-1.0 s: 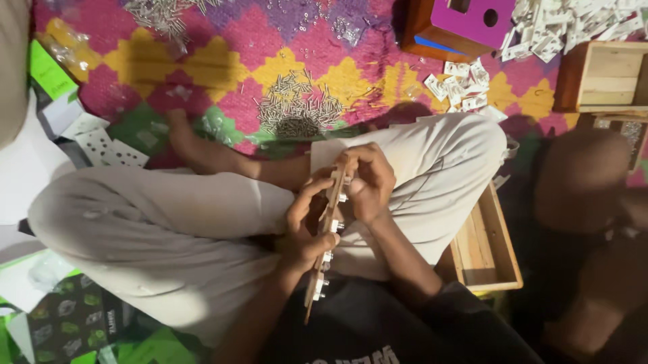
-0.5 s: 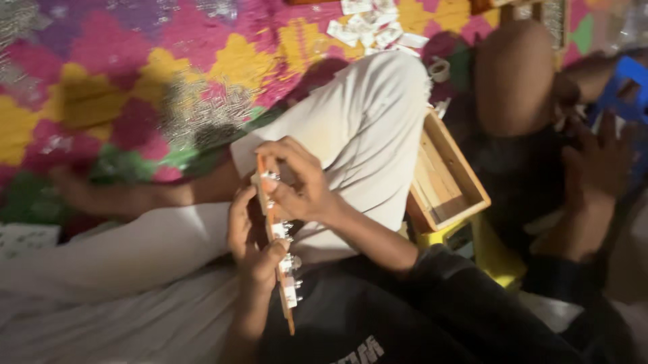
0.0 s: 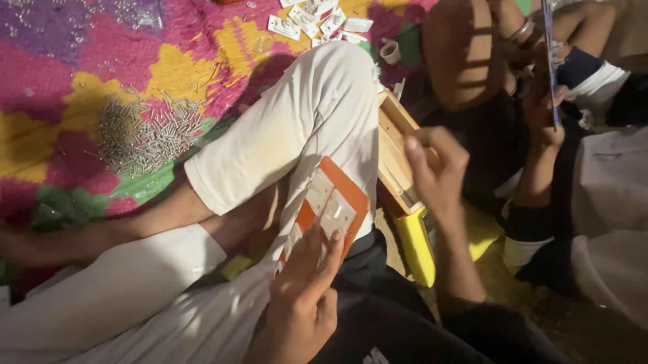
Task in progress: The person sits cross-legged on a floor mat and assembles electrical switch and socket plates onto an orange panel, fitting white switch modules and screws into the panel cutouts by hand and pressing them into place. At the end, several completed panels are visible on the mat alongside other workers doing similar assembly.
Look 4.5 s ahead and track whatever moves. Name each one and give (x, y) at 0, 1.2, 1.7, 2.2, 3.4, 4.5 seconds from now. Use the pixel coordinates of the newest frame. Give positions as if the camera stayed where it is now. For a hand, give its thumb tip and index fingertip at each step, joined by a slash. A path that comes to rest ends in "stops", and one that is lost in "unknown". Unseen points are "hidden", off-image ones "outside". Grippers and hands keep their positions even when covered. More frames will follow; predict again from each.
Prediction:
orange switch panel: (322, 217) (218, 263) (228, 218) (236, 209) (249, 204) (256, 212)
open wooden box: (405, 154) hidden (305, 154) hidden hidden (228, 172)
left hand: (316, 282)/(336, 229) (276, 321)/(287, 327) (291, 251)/(292, 228) (247, 237)/(227, 211) (154, 223)/(149, 202) (172, 231)/(165, 212)

